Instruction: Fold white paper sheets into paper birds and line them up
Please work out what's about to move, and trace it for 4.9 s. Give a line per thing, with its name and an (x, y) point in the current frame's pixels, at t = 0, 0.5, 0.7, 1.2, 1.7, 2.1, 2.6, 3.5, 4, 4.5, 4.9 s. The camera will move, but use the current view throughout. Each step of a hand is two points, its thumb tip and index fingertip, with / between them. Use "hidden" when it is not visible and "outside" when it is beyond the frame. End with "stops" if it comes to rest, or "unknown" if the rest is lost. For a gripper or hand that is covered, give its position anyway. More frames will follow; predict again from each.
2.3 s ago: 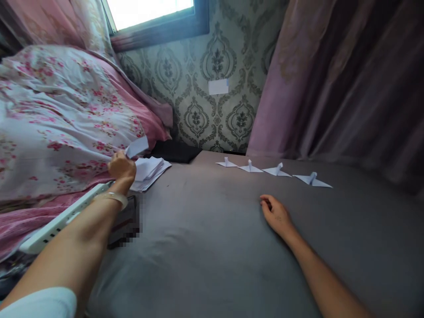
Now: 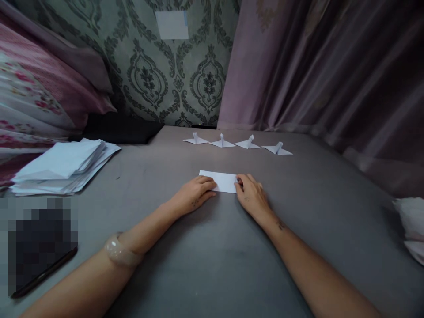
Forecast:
white paper sheet: (220, 182) (212, 171) (213, 175) (220, 188) (221, 186) (220, 185) (221, 186) (220, 185) (222, 184) (219, 192) (219, 187)
left hand: (215, 193)/(219, 189) (202, 172)/(203, 174) (204, 176)/(204, 177) (209, 186)/(209, 188) (211, 193)/(209, 198) (214, 187)/(208, 194) (214, 188)/(213, 186) (212, 192)/(215, 184) (218, 195)/(217, 195) (213, 202)/(211, 200) (211, 191)/(208, 196)
right hand: (237, 183)/(234, 180) (243, 182)/(242, 168) (231, 189)/(226, 170) (231, 190)/(222, 183) (225, 190)/(226, 195) (229, 186)/(233, 193) (230, 187)/(231, 187) (235, 198)/(224, 197) (232, 197)/(222, 187) (231, 198)/(225, 199) (228, 186)/(229, 192)

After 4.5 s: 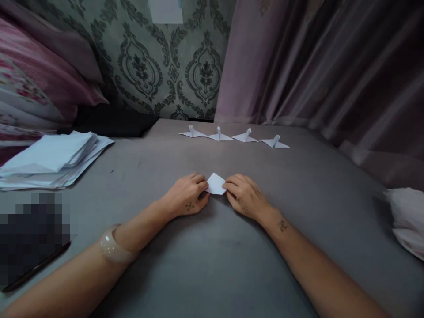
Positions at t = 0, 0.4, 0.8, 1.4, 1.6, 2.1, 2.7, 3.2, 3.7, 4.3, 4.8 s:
left hand: (210, 194)/(208, 192) (207, 183)/(205, 188) (208, 182)/(205, 189) (208, 186)/(205, 192) (208, 185)/(205, 193) (209, 186)/(205, 191) (205, 204)/(209, 209) (202, 213)/(203, 212) unknown
right hand: (227, 190)/(222, 191) (225, 179)/(226, 184) (223, 178)/(226, 184) (222, 180)/(226, 183) (221, 180)/(225, 183) (221, 180)/(226, 182) (225, 184)/(217, 187) (217, 187)/(219, 186) (212, 189)/(218, 182) (226, 186)/(219, 182) (230, 173)/(228, 170)

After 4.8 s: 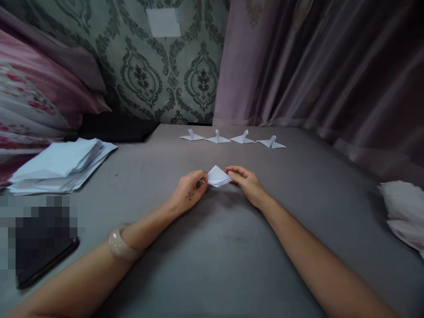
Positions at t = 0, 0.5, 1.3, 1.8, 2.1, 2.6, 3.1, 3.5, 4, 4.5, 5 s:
white paper sheet: (218, 177) (215, 178) (218, 177) (213, 173) (204, 172) (198, 184) (208, 189) (219, 184) (216, 183) stops
left hand: (205, 185)/(208, 184) (209, 180)/(210, 173) (219, 183)/(219, 173) (206, 167)/(207, 168) (192, 159)/(192, 162) (192, 161)/(194, 161) (204, 171)/(202, 164) (222, 185)/(212, 166) (202, 176)/(195, 167) (210, 188)/(217, 186) (219, 203)/(219, 193)
right hand: (229, 172)/(227, 170) (217, 185)/(220, 169) (222, 176)/(224, 165) (224, 169)/(221, 173) (216, 179)/(219, 180) (211, 181)/(208, 188) (210, 189)/(208, 186) (219, 178)/(221, 174) (228, 178)/(234, 165) (230, 182)/(219, 179) (238, 203)/(226, 187)

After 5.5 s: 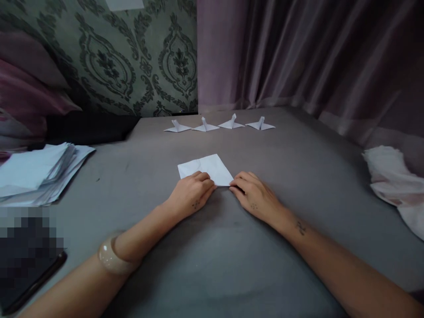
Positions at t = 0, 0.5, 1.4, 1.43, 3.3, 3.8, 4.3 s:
left hand: (215, 187)/(212, 191) (216, 179)/(210, 185) stops
right hand: (233, 188)/(230, 190) (234, 183)/(231, 186) (237, 185)/(235, 187) (237, 185)/(235, 187) (233, 196)/(224, 196) (234, 195)/(226, 194) (219, 195)/(220, 184)

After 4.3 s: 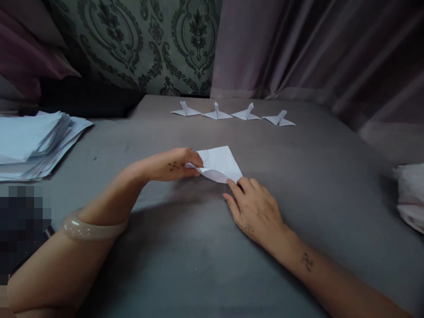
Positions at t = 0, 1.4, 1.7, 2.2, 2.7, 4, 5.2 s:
white paper sheet: (217, 165) (225, 163) (226, 163) (227, 164) (226, 164) (225, 164) (219, 160)
right hand: (226, 195)/(228, 181) (226, 196)/(227, 180) (229, 197)/(229, 184) (244, 184)/(238, 189) (243, 180)/(241, 184) (245, 182)/(246, 176) (252, 182)/(241, 181)

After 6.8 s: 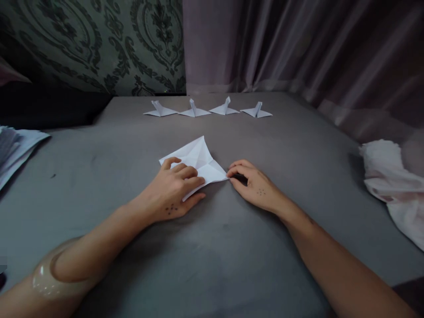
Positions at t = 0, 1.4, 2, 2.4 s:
left hand: (204, 192)/(205, 185) (212, 174)/(203, 180) (212, 174)/(204, 178) (209, 176)/(204, 177)
right hand: (233, 179)/(227, 179) (228, 176)/(228, 180) (235, 169)/(234, 168) (224, 180)/(216, 180)

